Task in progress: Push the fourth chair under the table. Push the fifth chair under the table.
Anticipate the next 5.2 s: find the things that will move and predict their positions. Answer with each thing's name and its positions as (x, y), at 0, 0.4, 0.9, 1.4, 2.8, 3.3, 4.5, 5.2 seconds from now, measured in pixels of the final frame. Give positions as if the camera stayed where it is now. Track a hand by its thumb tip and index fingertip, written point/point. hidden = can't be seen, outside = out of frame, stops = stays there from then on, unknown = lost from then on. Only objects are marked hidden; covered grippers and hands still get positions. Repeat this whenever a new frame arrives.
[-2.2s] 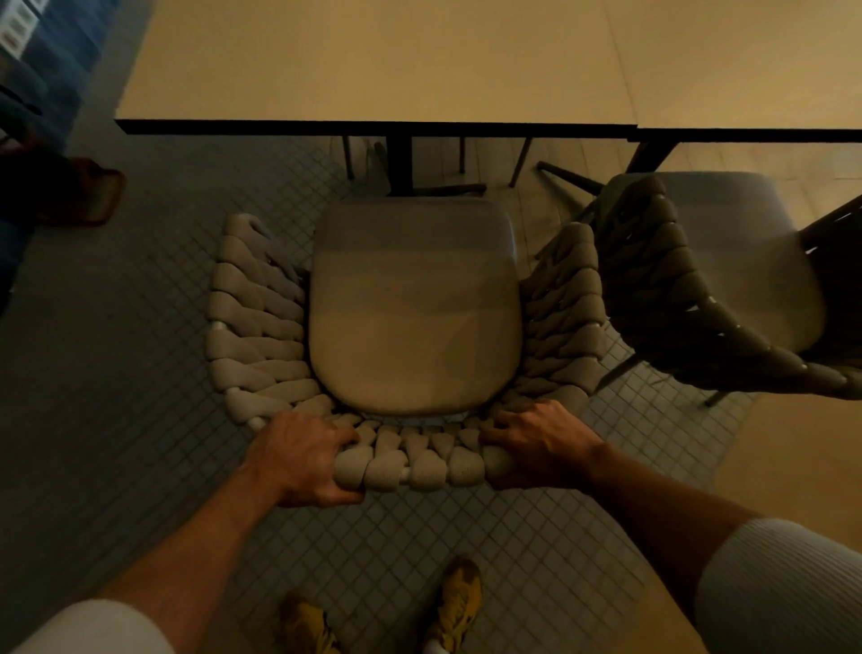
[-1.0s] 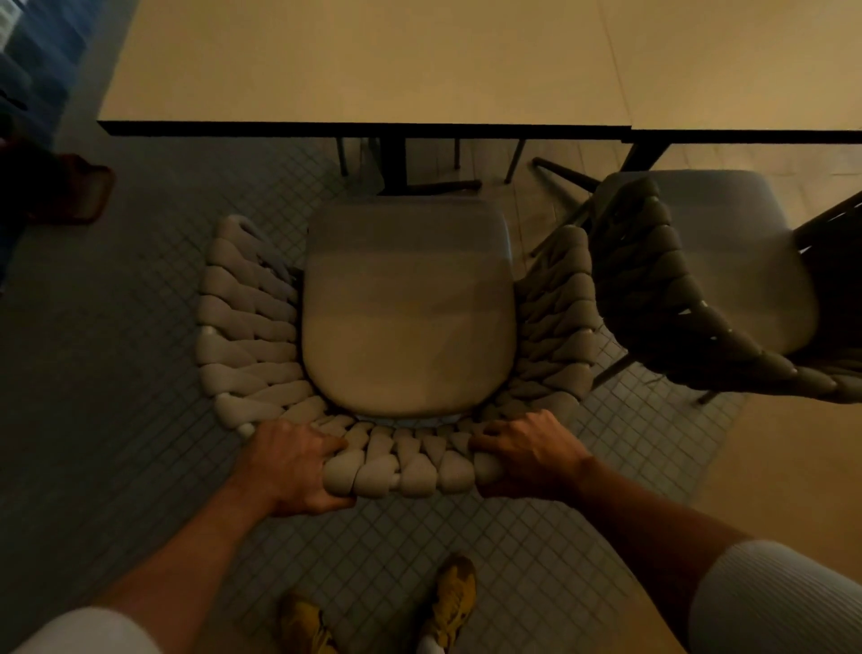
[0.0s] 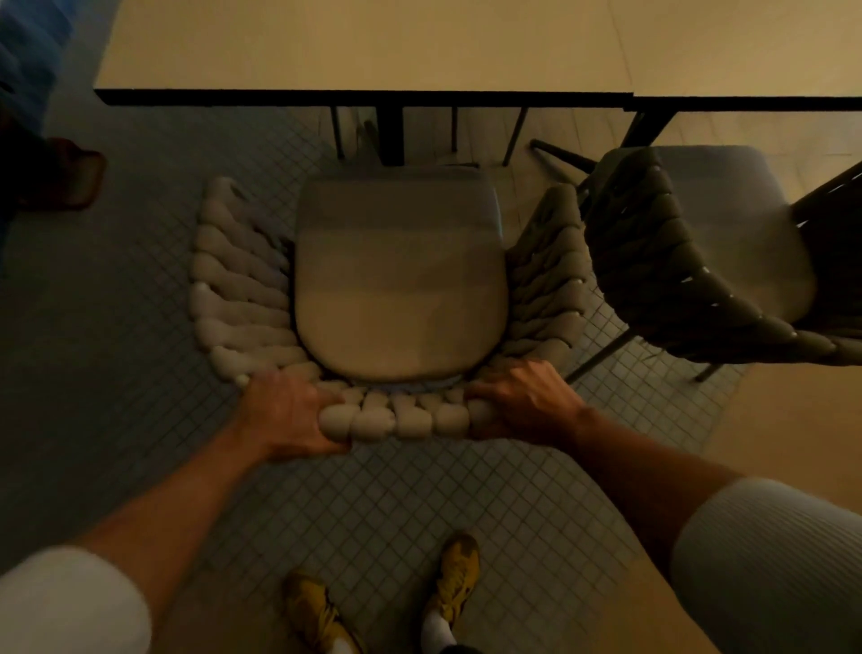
grey woven armchair: (399, 299) (416, 237) (415, 223) stops
grey woven armchair: (726, 253) (726, 253) (726, 253) (726, 253) (726, 253) (726, 253) (723, 258) (695, 270)
left hand: (353, 442)/(342, 404) (360, 336)/(342, 320) (370, 330)/(346, 302) (336, 367)/(321, 312) (666, 348)/(637, 302) (848, 307)/(762, 266) (796, 241)/(736, 238) (718, 250)/(666, 255)
right hand: (467, 425)/(466, 391) (451, 349)/(452, 317) (467, 332)/(483, 295) (491, 362)/(497, 310) (846, 419)/outside outside outside outside

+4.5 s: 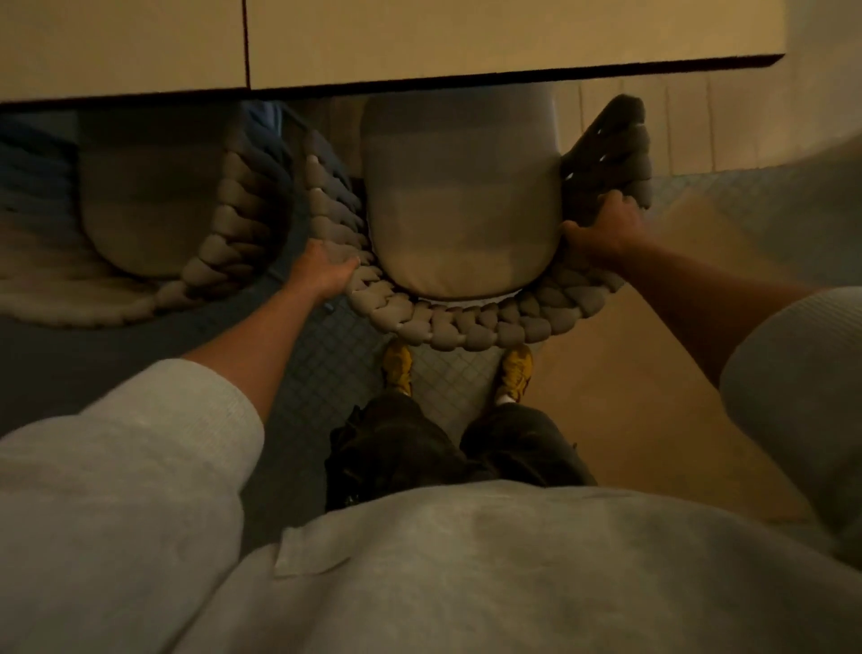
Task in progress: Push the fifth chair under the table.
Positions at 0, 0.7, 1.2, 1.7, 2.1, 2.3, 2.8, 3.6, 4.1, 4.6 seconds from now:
grey woven armchair: (465, 222) (465, 227) (458, 234) (459, 233) (456, 231) (454, 228) (463, 241) (459, 232) stops
left hand: (358, 257)/(334, 246) (355, 246)/(319, 248) (340, 242)/(306, 243) (337, 240)/(300, 237) (331, 235)/(298, 233) (329, 231)/(296, 229) (338, 251)/(307, 250) (336, 241)/(306, 243) (332, 235)/(299, 238) (332, 235)/(299, 239)
right hand: (564, 226)/(604, 201) (610, 192)/(657, 184) (613, 221)/(640, 211) (611, 223)/(643, 208) (603, 225)/(634, 207) (606, 214)/(635, 199) (608, 235)/(642, 222) (617, 215)/(640, 205) (609, 209)/(631, 199) (608, 217)/(631, 206)

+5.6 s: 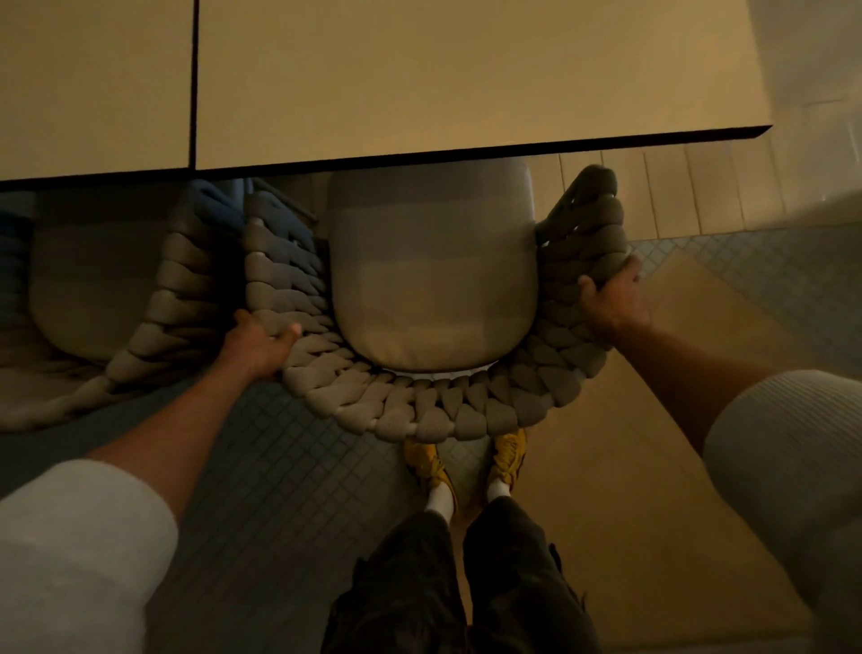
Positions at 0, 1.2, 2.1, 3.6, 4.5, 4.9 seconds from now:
grey woven armchair: (102, 291) (102, 291) (105, 294) (147, 315) (162, 332) (171, 325)
grey woven armchair: (434, 297) (278, 310) stops
left hand: (300, 328)/(249, 322) (8, 482)/outside outside outside outside outside
right hand: (584, 280)/(630, 262) (167, 345)/(238, 316) (57, 294)/(147, 285) (104, 353)/(171, 327) (141, 361)/(186, 341) (145, 357)/(190, 333)

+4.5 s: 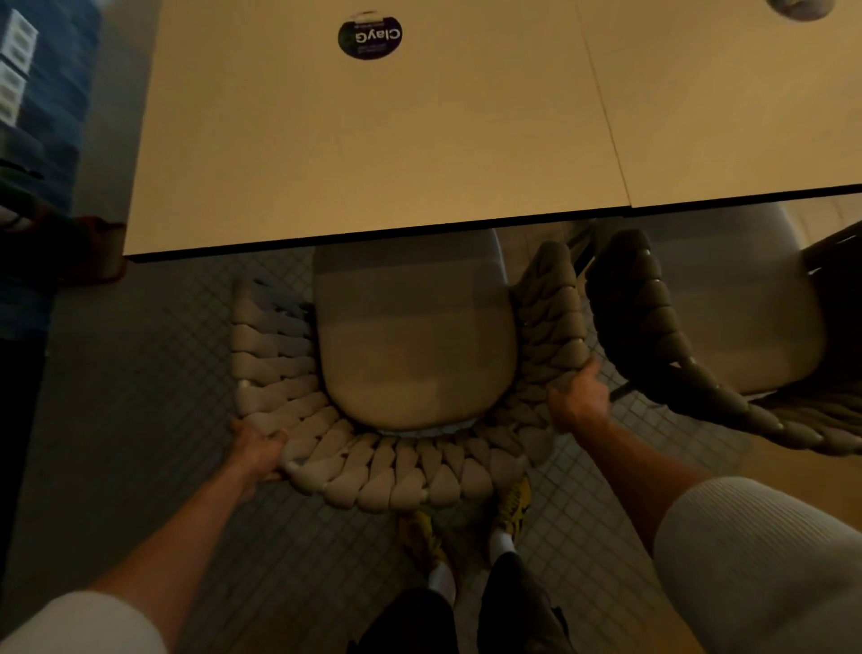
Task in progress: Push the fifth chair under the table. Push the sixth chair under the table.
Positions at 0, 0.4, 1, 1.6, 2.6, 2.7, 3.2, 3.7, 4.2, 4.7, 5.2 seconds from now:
grey woven armchair: (412, 368) (418, 362) (421, 358) (423, 358) (415, 318) (415, 318) (415, 318) (415, 318) hidden hidden hidden
left hand: (286, 433)/(263, 419) (292, 423)/(269, 415) (289, 417)/(266, 412) (288, 412)/(258, 405) (307, 475)/(271, 448) (290, 496)/(253, 472) outside/(141, 647) outside outside outside outside
right hand: (553, 385)/(587, 365) (556, 380)/(593, 356) (556, 382)/(590, 361) (557, 384)/(589, 363) (493, 413)/(527, 379) (461, 430)/(487, 400) (245, 496)/(271, 454) outside/(38, 451) outside/(6, 299) outside/(16, 132) outside/(38, 20)

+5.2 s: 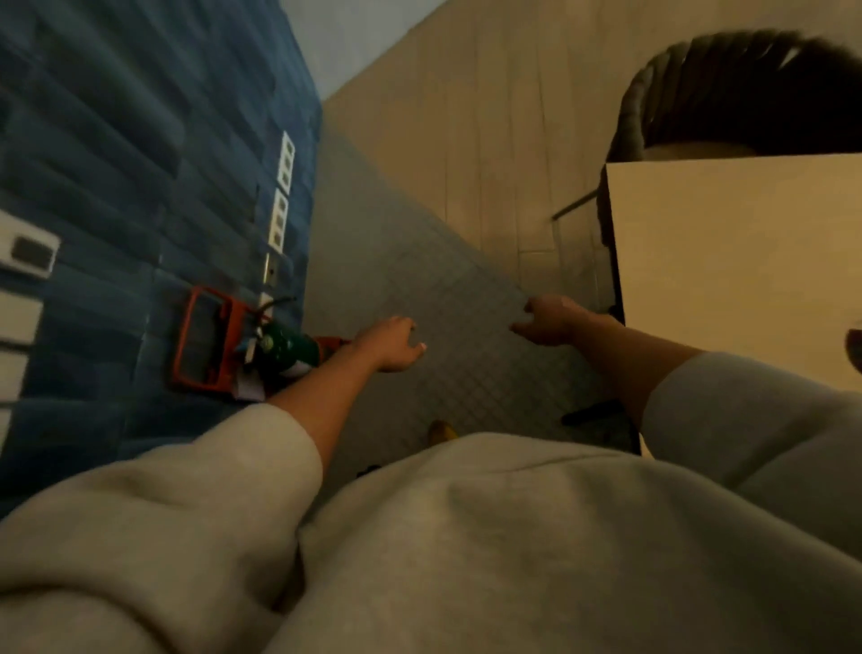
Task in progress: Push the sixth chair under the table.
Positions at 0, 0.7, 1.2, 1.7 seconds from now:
left hand: (423, 345)/(407, 324) (446, 106)/(433, 100) outside outside
right hand: (508, 325)/(521, 310) (534, 117)/(551, 117) (569, 23)/(585, 34) outside/(615, 20)

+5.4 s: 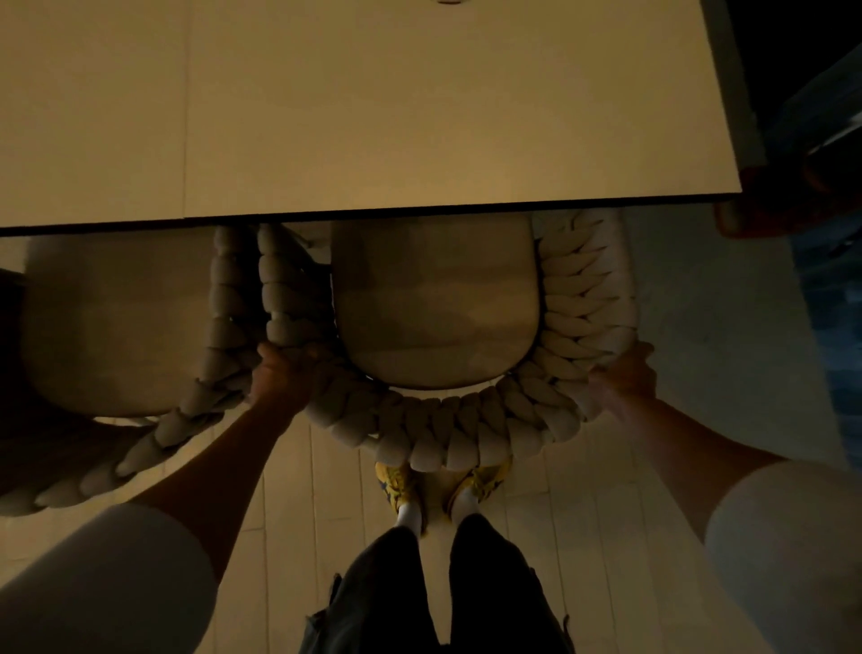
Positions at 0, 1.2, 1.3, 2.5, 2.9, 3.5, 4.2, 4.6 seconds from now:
grey woven armchair: (440, 330) (456, 343) (456, 344) (451, 341) (451, 332) (457, 339) (454, 339) (452, 345)

